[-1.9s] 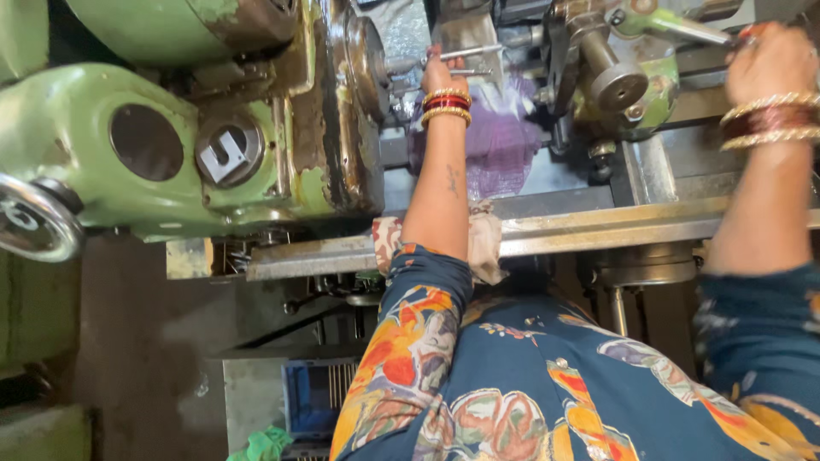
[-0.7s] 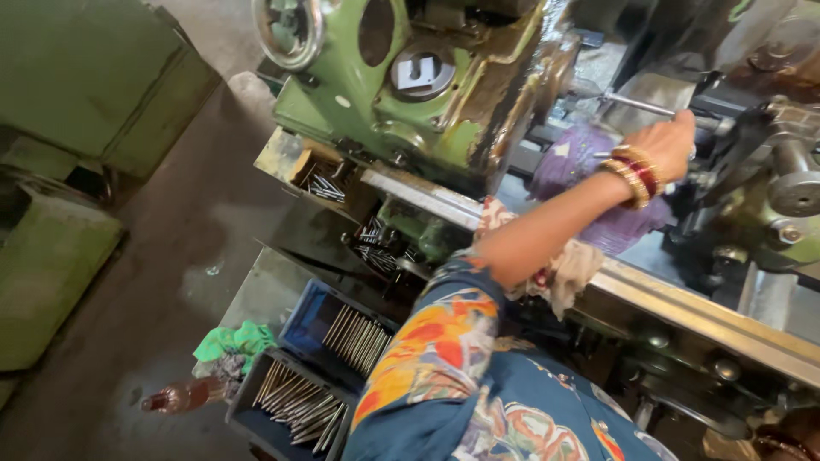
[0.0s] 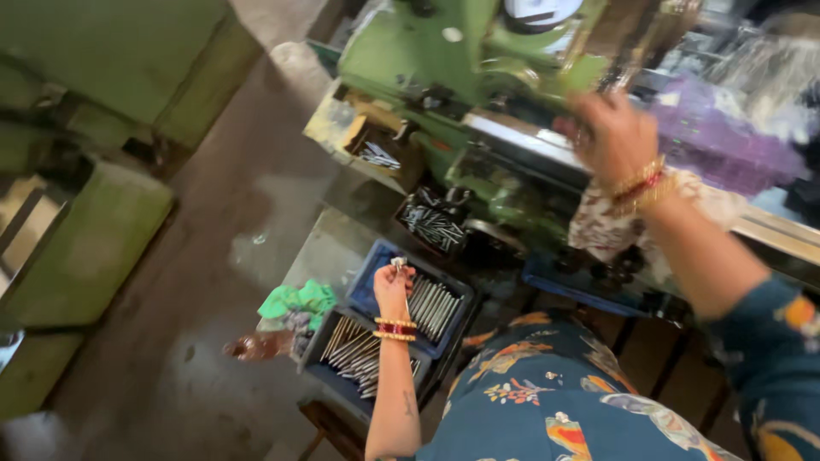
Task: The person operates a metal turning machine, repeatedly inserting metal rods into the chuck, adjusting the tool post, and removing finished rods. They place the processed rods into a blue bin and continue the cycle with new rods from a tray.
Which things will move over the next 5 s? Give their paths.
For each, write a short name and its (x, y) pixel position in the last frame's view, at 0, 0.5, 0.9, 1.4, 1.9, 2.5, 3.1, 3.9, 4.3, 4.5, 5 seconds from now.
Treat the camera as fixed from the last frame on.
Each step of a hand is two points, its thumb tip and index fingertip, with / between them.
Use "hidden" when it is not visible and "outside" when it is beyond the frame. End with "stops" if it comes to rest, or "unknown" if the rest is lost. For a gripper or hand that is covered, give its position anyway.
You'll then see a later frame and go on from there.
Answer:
U-shaped metal snap gauge: (538, 8) outside (487, 221) (479, 270) (495, 257) (499, 255) (493, 287) (489, 301) (488, 304) (488, 305) (539, 284)
steel rod: (404, 292) (372, 338) (410, 295) (475, 274) (488, 261) (491, 267) (476, 273) (477, 282) (473, 282) (468, 279) (434, 264)
small metal clamp collar: (398, 264) (362, 310) (398, 262) (473, 232) (478, 223) (475, 222) (473, 231) (472, 243) (464, 242) (450, 242) (426, 224)
small hex key: hidden hidden (514, 227) (508, 283) (520, 269) (523, 267) (515, 303) (512, 315) (510, 321) (511, 328) (566, 308)
left hand: (403, 265)/(401, 267) (366, 315)/(365, 314) (397, 271)/(411, 268) (465, 244)/(480, 238) (474, 232)/(491, 234) (471, 238)/(486, 247) (462, 246)/(480, 240) (466, 250)/(477, 256) (458, 249)/(471, 256) (449, 254)/(466, 261) (413, 240)/(429, 244)
right hand: (567, 126)/(575, 102) (560, 17)/(565, 10) (523, 216)/(494, 209) (511, 277)/(485, 267) (521, 259)/(499, 253) (526, 270)/(503, 257) (518, 296)/(491, 286) (517, 309)/(493, 290) (520, 314)/(493, 293) (521, 324)/(493, 297) (562, 291)/(544, 281)

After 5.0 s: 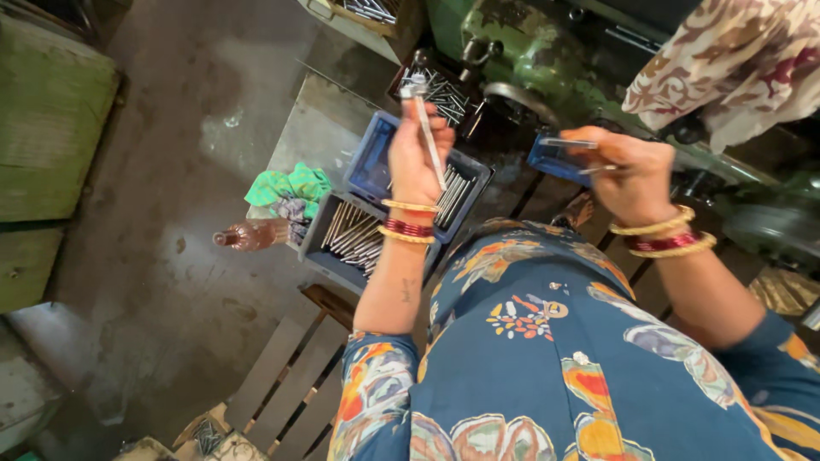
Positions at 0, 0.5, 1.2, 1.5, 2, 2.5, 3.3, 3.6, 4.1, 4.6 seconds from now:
U-shaped metal snap gauge: (568, 143) (496, 161) (461, 183) (538, 9) hidden hidden hidden hidden hidden hidden
steel rod: (430, 141) (479, 155) (451, 182) (326, 200) (382, 177) (440, 129) (446, 145) (453, 152) (470, 156) (479, 159)
small metal clamp collar: (415, 90) (474, 99) (414, 137) (296, 164) (373, 184) (443, 124) (474, 139) (488, 146) hidden hidden
small hex key: (600, 169) (525, 180) (491, 200) (546, 36) (492, 83) (456, 114) hidden hidden hidden hidden
left hand: (402, 112)/(422, 115) (465, 117)/(492, 114) (422, 145)/(434, 148) (294, 172)/(310, 172) (386, 176)/(373, 176) (448, 126)/(436, 111) (477, 139)/(473, 122) (495, 137)/(485, 120) (551, 144)/(534, 138) (494, 162)/(465, 164)
right hand: (595, 149)/(574, 139) (523, 161)/(501, 156) (498, 191)/(468, 169) (565, 12)/(532, 11) outside (458, 101)/(456, 113) (495, 119)/(494, 134) (507, 127)/(504, 139) (698, 88)/(709, 75) (758, 130)/(753, 148)

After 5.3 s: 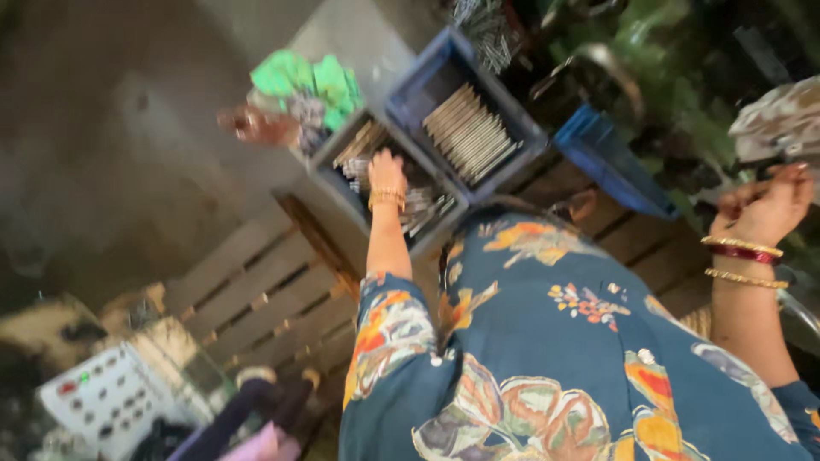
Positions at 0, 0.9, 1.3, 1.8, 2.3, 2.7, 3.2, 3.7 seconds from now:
steel rod: hidden (591, 122) (569, 165) (647, 109) outside outside outside outside
small metal clamp collar: hidden (618, 95) (614, 119) (710, 155) outside outside outside outside
left hand: (397, 167)/(400, 158) (599, 113)/(614, 77) (616, 122)/(619, 106) (724, 162)/(717, 140) outside outside outside outside
right hand: (802, 168)/(779, 176) (634, 105)/(617, 121) (647, 128)/(641, 127) (680, 158)/(676, 166) outside outside outside outside

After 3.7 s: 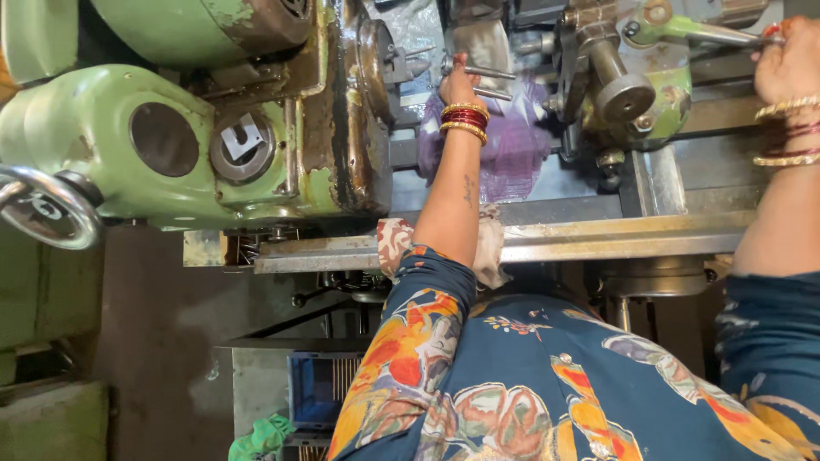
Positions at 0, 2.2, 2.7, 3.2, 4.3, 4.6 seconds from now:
steel rod: (489, 73) hidden hidden hidden (262, 374) (266, 381)
steel rod: (488, 92) (500, 67) hidden hidden hidden hidden
small metal clamp collar: (450, 63) hidden (367, 197) (289, 384) (264, 361) (278, 361)
left hand: (456, 50)/(462, 54) (496, 121)/(479, 106) (383, 210)/(352, 227) (297, 383)/(292, 401) (284, 352)/(278, 366) (303, 336)/(290, 341)
right hand: (781, 42)/(770, 40) outside unknown

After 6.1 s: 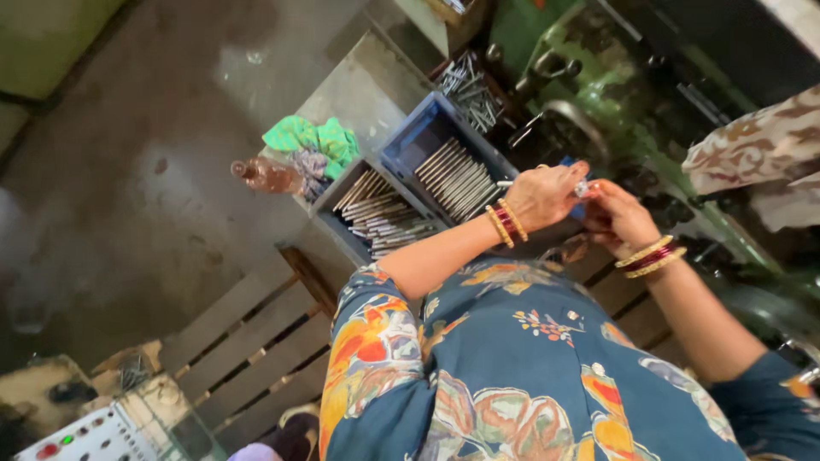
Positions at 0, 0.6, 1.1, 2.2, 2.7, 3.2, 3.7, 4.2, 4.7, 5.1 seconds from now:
steel rod: (532, 186) (496, 208) hidden hidden hidden hidden hidden hidden hidden hidden
steel rod: hidden hidden hidden (569, 185) (565, 228) (533, 197) (560, 198) (583, 204) outside outside
small metal clamp collar: (582, 190) hidden hidden (637, 183) (599, 186) (585, 207) (601, 233) (575, 207) outside outside
small hex key: hidden hidden hidden hidden (614, 196) (650, 216) (686, 236) (724, 257) outside outside
left hand: (582, 191)/(585, 163) (544, 192)/(523, 185) (439, 180)/(442, 173) (572, 183)/(582, 169) (604, 191)/(607, 179) (608, 218)/(597, 199) (625, 235)/(594, 226) (607, 206)/(573, 209) outside outside
right hand: (595, 189)/(588, 193) (775, 211)/(769, 206) (787, 244)/(769, 248) (652, 199)/(636, 209) (639, 200)/(628, 204) (597, 208)/(588, 224) (628, 226)/(601, 238) (716, 253)/(703, 254) outside outside

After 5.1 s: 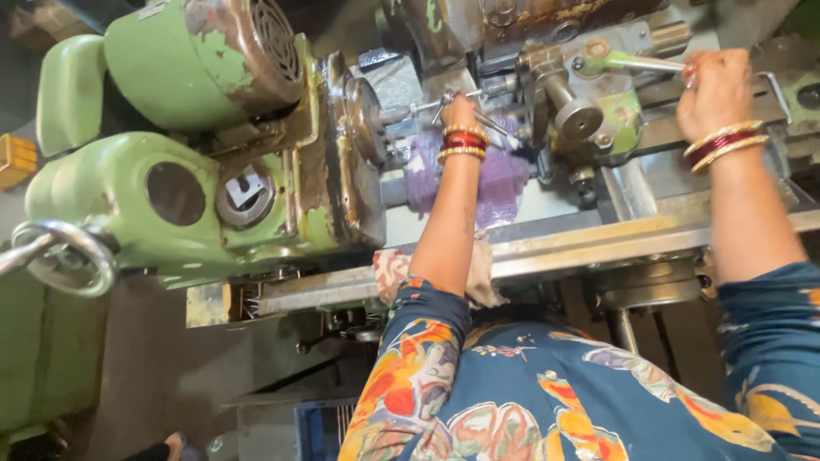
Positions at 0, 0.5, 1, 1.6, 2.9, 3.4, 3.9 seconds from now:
green and steel tailstock lever: (634, 61) (645, 58) (643, 60) (644, 61) (647, 67) (649, 69) (650, 73)
steel rod: (451, 100) (451, 100) (451, 100) (451, 100) (451, 100) (465, 100) (468, 125)
steel rod: (491, 124) (481, 116) (480, 118) (477, 119) (476, 122) (475, 114) (472, 137)
small metal clamp collar: (414, 110) (414, 110) (414, 110) (414, 110) (414, 110) (420, 112) (429, 117)
small metal clamp collar: (450, 97) (446, 93) (443, 97) (440, 98) (440, 98) (440, 99) (435, 131)
small hex key: (610, 195) (703, 74) (697, 76) (698, 77) (702, 84) hidden hidden
left hand: (460, 91)/(466, 100) (454, 85)/(465, 96) (450, 90)/(462, 99) (449, 91)/(458, 100) (448, 89)/(460, 99) (446, 90)/(455, 101) (439, 103)/(452, 115)
right hand: (710, 82)/(703, 68) (720, 88)/(706, 74) (714, 89)/(703, 79) (717, 94)/(703, 82) (717, 103)/(701, 88) (709, 79)/(700, 79) (710, 74)/(702, 67)

